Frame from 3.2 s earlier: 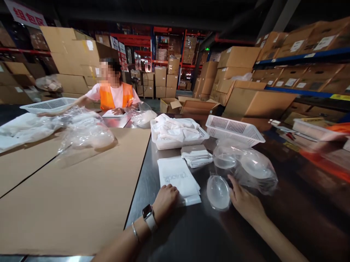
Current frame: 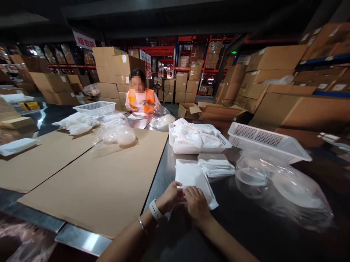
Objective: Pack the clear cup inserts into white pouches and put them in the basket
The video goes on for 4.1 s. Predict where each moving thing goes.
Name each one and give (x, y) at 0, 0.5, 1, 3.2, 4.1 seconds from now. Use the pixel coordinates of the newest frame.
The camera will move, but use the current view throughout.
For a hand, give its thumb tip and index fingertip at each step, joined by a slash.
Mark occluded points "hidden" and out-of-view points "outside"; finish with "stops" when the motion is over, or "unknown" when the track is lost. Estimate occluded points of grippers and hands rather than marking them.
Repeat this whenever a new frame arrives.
white pouch: (194, 182) (196, 187) (196, 200) (194, 235) (194, 246)
left hand: (185, 191)/(181, 185) (183, 199)/(184, 186) (176, 199)/(172, 200) unknown
right hand: (187, 192)/(183, 196) (347, 261)/(318, 250) unknown

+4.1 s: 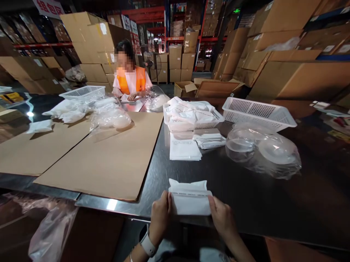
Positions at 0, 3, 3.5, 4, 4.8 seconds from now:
clear cup insert: hidden hidden (263, 160) (269, 152) (229, 163)
left hand: (169, 193)/(171, 202) (188, 172)/(189, 168) (186, 165)/(185, 169) (189, 169)/(188, 170) (185, 171)/(188, 171)

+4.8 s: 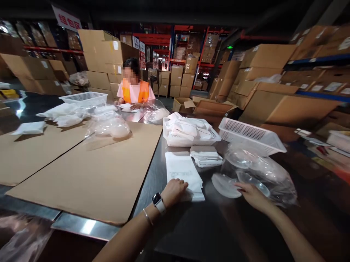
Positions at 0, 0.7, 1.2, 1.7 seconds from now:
right hand: (237, 189)/(228, 186) (223, 196)/(216, 189) (220, 187)/(217, 192) (217, 187)/(215, 192)

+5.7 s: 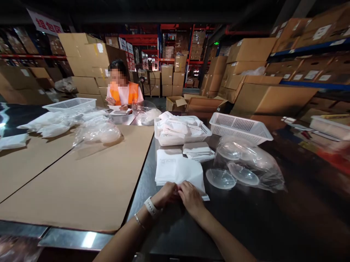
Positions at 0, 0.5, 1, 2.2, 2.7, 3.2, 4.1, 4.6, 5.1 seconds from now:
white pouch: (191, 178) (184, 179) (188, 191) (189, 232) (190, 223) (188, 222) (186, 214) (219, 213) (249, 161)
right hand: (181, 188)/(178, 191) (242, 203)/(230, 203) (316, 257)/(301, 238) (216, 259)/(201, 248) (213, 230)/(213, 245) (207, 215)/(207, 230) (181, 251)/(184, 217) (238, 231)/(224, 218) (257, 173)/(246, 167)

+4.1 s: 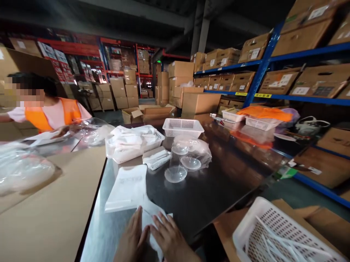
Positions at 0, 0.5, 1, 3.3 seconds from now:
white pouch: (153, 222) (175, 203) (193, 151) hidden
clear cup insert: (176, 174) (176, 174) (176, 174) (169, 176)
white pouch: (127, 187) (127, 187) (127, 187) (135, 188)
left hand: (144, 224)/(144, 210) (154, 190)/(156, 203) (154, 198)/(156, 204) (141, 198)/(145, 200)
right hand: outside/(150, 226) (187, 209)/(178, 205) (198, 158)/(192, 156) (173, 183)/(168, 181)

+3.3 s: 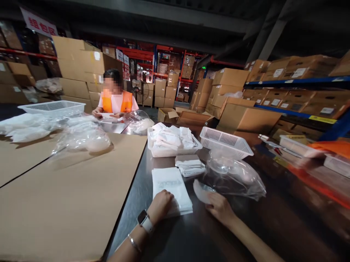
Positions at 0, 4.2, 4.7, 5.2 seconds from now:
white pouch: (171, 189) (181, 218) (181, 220) (177, 231)
left hand: (169, 201)/(172, 204) (168, 240)/(169, 246) (167, 234)/(166, 245) (153, 226)/(168, 218)
right hand: (206, 201)/(200, 196) (170, 240)/(166, 250) unknown

